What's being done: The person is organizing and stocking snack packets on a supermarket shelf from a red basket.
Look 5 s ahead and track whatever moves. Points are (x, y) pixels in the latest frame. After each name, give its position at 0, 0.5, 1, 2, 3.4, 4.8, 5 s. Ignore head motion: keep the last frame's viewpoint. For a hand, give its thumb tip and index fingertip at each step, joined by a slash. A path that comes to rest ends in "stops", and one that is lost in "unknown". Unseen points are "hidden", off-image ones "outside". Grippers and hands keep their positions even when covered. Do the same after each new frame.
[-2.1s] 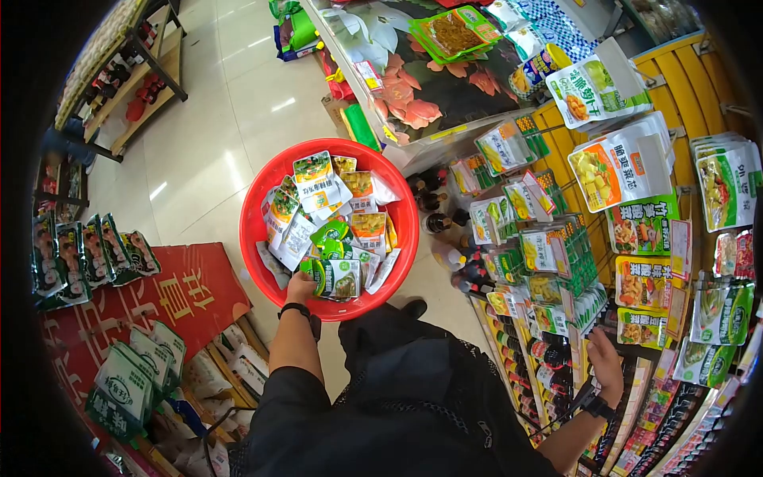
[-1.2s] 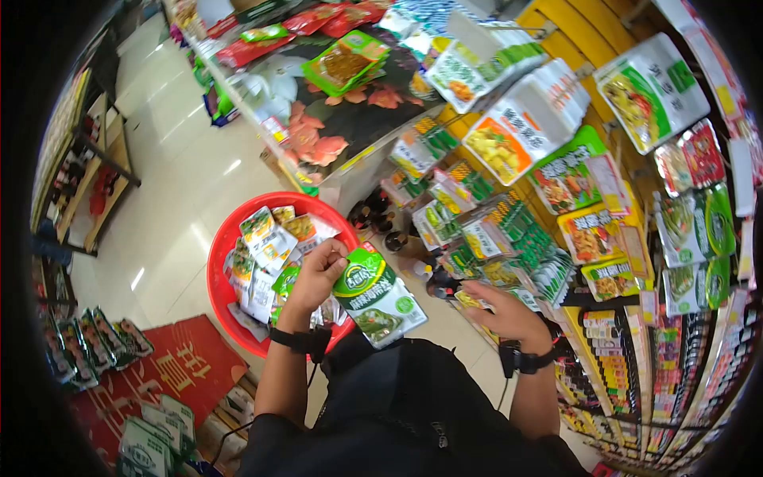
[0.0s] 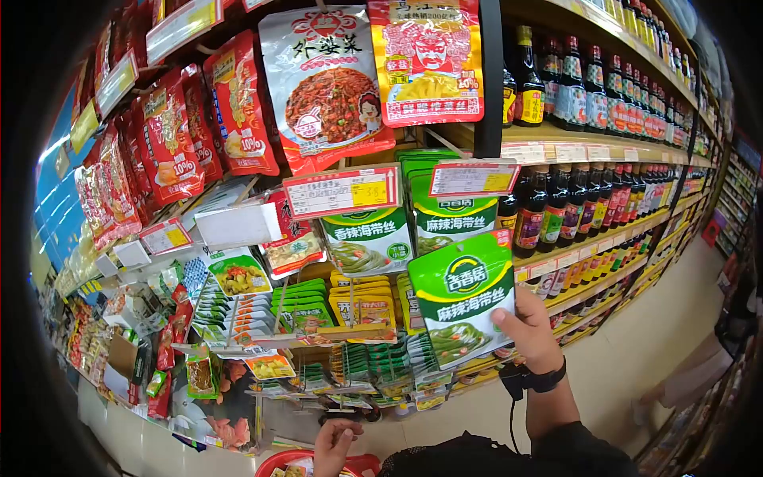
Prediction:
green and white mala kelp packet: (463, 299) (516, 284) (531, 285) (476, 245) (456, 229) stops
left hand: (348, 431)/(352, 425) (372, 386)/(370, 372) (489, 202)/(527, 154) (502, 174)/(502, 162) (357, 475)/(356, 473) outside outside
right hand: (494, 314)/(485, 298) (536, 295)/(526, 284) (552, 297)/(542, 288) (506, 259)/(493, 243) (483, 283)/(483, 259) (501, 272)/(507, 252) (492, 289)/(497, 263)

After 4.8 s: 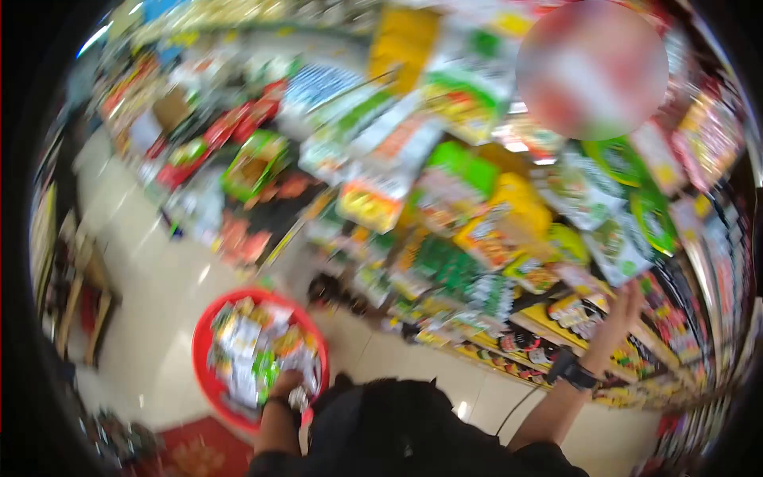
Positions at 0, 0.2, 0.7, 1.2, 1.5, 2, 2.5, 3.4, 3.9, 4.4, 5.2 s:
green and white spicy kelp packet: hidden (279, 383) (284, 397) (280, 381) (281, 384) (281, 376) (381, 309) (569, 235) (603, 210) (601, 210) (591, 176)
left hand: (302, 380)/(300, 381) (293, 377)/(296, 378) (285, 387)/(278, 379) (290, 376)/(284, 364) (286, 375)/(285, 373) (283, 354)/(281, 352) (390, 341)/(403, 336) (308, 327)/(311, 318) (318, 334)/(322, 325) stops
right hand: (625, 288)/(632, 279) (623, 294)/(632, 280) (644, 295)/(654, 279) (642, 275)/(653, 256) (622, 270)/(633, 256) (500, 289)/(500, 270) (403, 329)/(387, 302) (609, 228)/(614, 206) (651, 195)/(647, 180) (641, 188)/(635, 172) (626, 179)/(636, 167)

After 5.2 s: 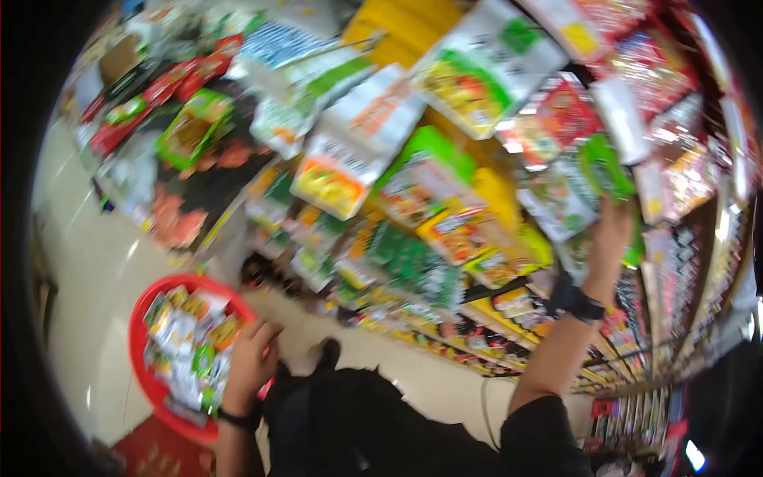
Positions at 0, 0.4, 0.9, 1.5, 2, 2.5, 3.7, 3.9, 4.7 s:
green and white mala kelp packet: hidden (215, 399) (223, 395) (224, 396) (220, 388) (313, 323) (373, 318) (378, 307) (585, 292)
left hand: (274, 339)/(279, 331) (240, 378)/(238, 376) (224, 400)/(215, 386) (229, 395)/(224, 385) (233, 379)/(228, 376) (350, 368)/(357, 361) (336, 350)/(342, 344) (347, 341)/(350, 331) (420, 322)/(421, 324)
right hand: (609, 196)/(618, 187) (598, 242)/(611, 223) (596, 258)/(608, 232) (574, 264)/(586, 233) (473, 289)/(477, 255) (362, 304)/(319, 305) (388, 325)/(375, 306) (400, 335)/(389, 317) (584, 310)/(585, 294)

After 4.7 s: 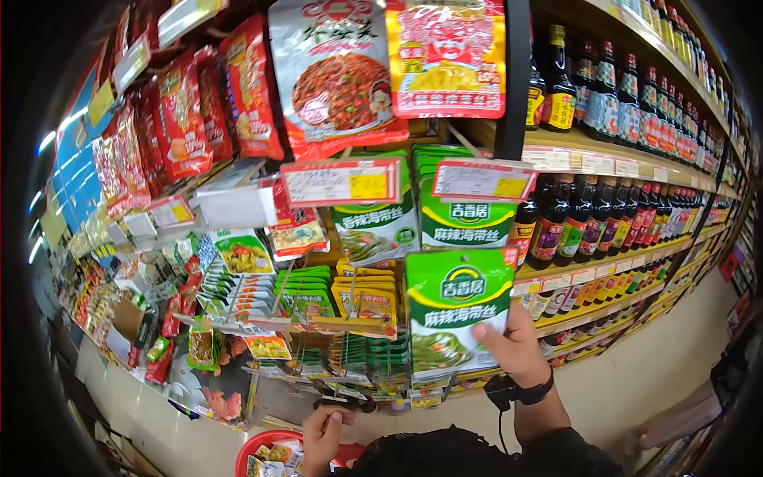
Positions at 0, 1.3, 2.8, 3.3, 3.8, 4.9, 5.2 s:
green and white mala kelp packet: (459, 312) (479, 255) (477, 251) (470, 240) stops
left hand: (338, 412)/(346, 413) (363, 388)/(366, 378) (461, 243)/(481, 168) (446, 285)/(463, 223) (337, 404)/(332, 378) outside outside
right hand: (474, 330)/(470, 309) (519, 277)/(534, 213) (509, 267)/(526, 201) (499, 263)/(516, 206) (507, 328)/(506, 294) (445, 438)/(440, 428) (485, 440)/(485, 433)

